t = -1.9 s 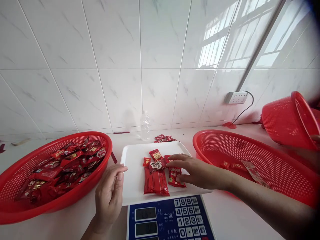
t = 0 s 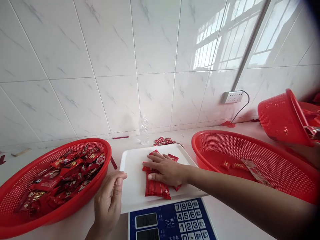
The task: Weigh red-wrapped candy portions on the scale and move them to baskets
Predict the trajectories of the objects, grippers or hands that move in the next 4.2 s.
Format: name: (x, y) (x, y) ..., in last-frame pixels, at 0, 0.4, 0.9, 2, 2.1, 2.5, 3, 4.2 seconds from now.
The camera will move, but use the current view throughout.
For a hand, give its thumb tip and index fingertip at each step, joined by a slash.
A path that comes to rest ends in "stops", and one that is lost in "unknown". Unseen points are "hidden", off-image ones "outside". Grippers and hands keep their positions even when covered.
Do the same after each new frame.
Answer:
large plain red packet: (157, 187) (159, 188) (159, 187) (159, 187) (159, 187) (156, 188) (158, 190) (164, 187)
small orange-red candy: (146, 167) (150, 168) (151, 168) (151, 168) (151, 168) (151, 168) (149, 169) (142, 179)
dark red candy with white label: (158, 165) (161, 165) (166, 166) (166, 166) (166, 166) hidden hidden hidden
right hand: (146, 177)/(142, 163) (153, 174)/(148, 166) (174, 165)/(166, 156) (174, 164)/(166, 154) (170, 170)/(166, 154) (159, 182)/(153, 162) (162, 195)/(149, 175) (147, 173)/(143, 162)

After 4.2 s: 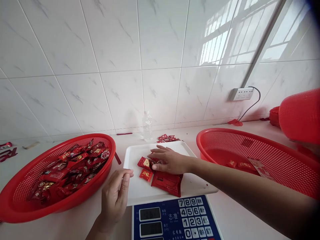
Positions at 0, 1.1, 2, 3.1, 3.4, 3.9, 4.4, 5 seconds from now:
large plain red packet: (167, 183) (174, 179) (180, 177) (182, 175) (182, 175) (179, 175) (178, 173) (177, 173)
small orange-red candy: (146, 175) (156, 181) (158, 185) stops
red candy with gold label: (145, 163) (147, 169) (160, 173) stops
dark red candy with white label: hidden (160, 162) (172, 159) (166, 163) stops
red and green candy packet: hidden hidden (174, 150) (168, 153) stops
left hand: (127, 176)/(133, 174) (126, 176)/(133, 175) (127, 176)/(134, 175) (126, 176)/(131, 173) (124, 175)/(128, 174) (124, 174)/(129, 173) (108, 169)/(115, 170) (122, 168)/(125, 167)
right hand: (150, 169)/(146, 158) (159, 165)/(154, 154) (177, 169)/(172, 152) (196, 197)/(187, 179) (170, 229)/(161, 200) (187, 187)/(180, 174) (187, 194)/(179, 179) (189, 193)/(182, 181)

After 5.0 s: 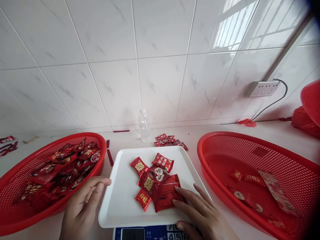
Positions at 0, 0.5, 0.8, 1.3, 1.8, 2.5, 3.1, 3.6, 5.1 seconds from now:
large plain red packet: (167, 193) (165, 201) (158, 207) (163, 210) (162, 214) (190, 202) (257, 212) stops
small orange-red candy: (143, 199) (146, 197) (142, 198) (148, 195) (146, 195) (145, 194) (158, 199) (147, 199) (143, 190)
red candy with gold label: (139, 166) (139, 166) (138, 164) (142, 165) (140, 169) (136, 173) (136, 173) (136, 173) (142, 176)
red candy with gold label: (149, 183) (148, 183) (148, 184) (148, 178) (147, 176) (147, 178) (151, 212) hidden hidden
dark red candy with white label: (158, 173) (158, 173) (157, 174) (161, 178) (157, 180) (157, 180) hidden hidden (157, 181)
left hand: (102, 185)/(107, 182) (152, 206)/(160, 188) (144, 199)/(150, 180) (154, 195)/(151, 164) (150, 212)/(154, 181) (145, 205)/(151, 190) (151, 203)/(161, 208) (133, 202)/(139, 223) (146, 206)/(152, 186)
right hand: (178, 220)/(172, 202) (174, 203)/(166, 187) (156, 214)/(151, 186) (162, 192)/(156, 173) (169, 211)/(160, 187) (204, 189)/(197, 188) (158, 225)/(150, 197) (142, 216)/(149, 210) (159, 193)/(150, 172)

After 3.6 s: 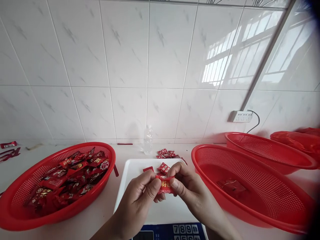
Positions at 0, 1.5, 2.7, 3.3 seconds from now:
small orange-red candy: (165, 185) (151, 194) hidden hidden
red candy with gold label: (149, 171) (152, 179) (146, 168) (145, 168)
dark red candy with white label: hidden (165, 184) (172, 178) (165, 168)
red and green candy packet: (164, 169) (164, 168) (178, 172) (175, 170)
left hand: (161, 177)/(163, 196) (157, 204)/(161, 188) (154, 168)/(148, 157) (143, 162)/(143, 155)
right hand: (170, 179)/(171, 184) (167, 196)/(157, 178) (172, 182)/(169, 155) (169, 169)/(165, 157)

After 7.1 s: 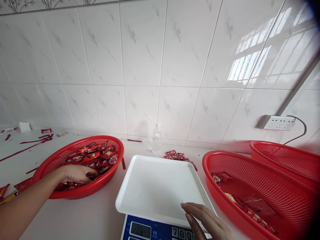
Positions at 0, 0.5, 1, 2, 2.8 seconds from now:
large red packet with gold print: hidden hidden hidden (171, 191) (182, 201)
left hand: (92, 182)/(100, 180) (98, 159)/(97, 158) (133, 147)/(131, 145) (175, 210)/(170, 176) (179, 202)/(181, 181)

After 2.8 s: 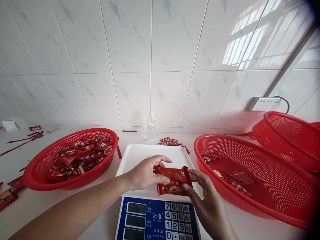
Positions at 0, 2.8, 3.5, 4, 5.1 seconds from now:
left hand: (170, 182)/(172, 164) (92, 170)/(98, 169) (93, 172)/(95, 172) (94, 172)/(97, 172) (133, 142)/(128, 143)
right hand: (187, 182)/(186, 171) (179, 191)/(174, 176) (179, 191)/(174, 177) (178, 192)/(174, 177) (180, 189)/(174, 177)

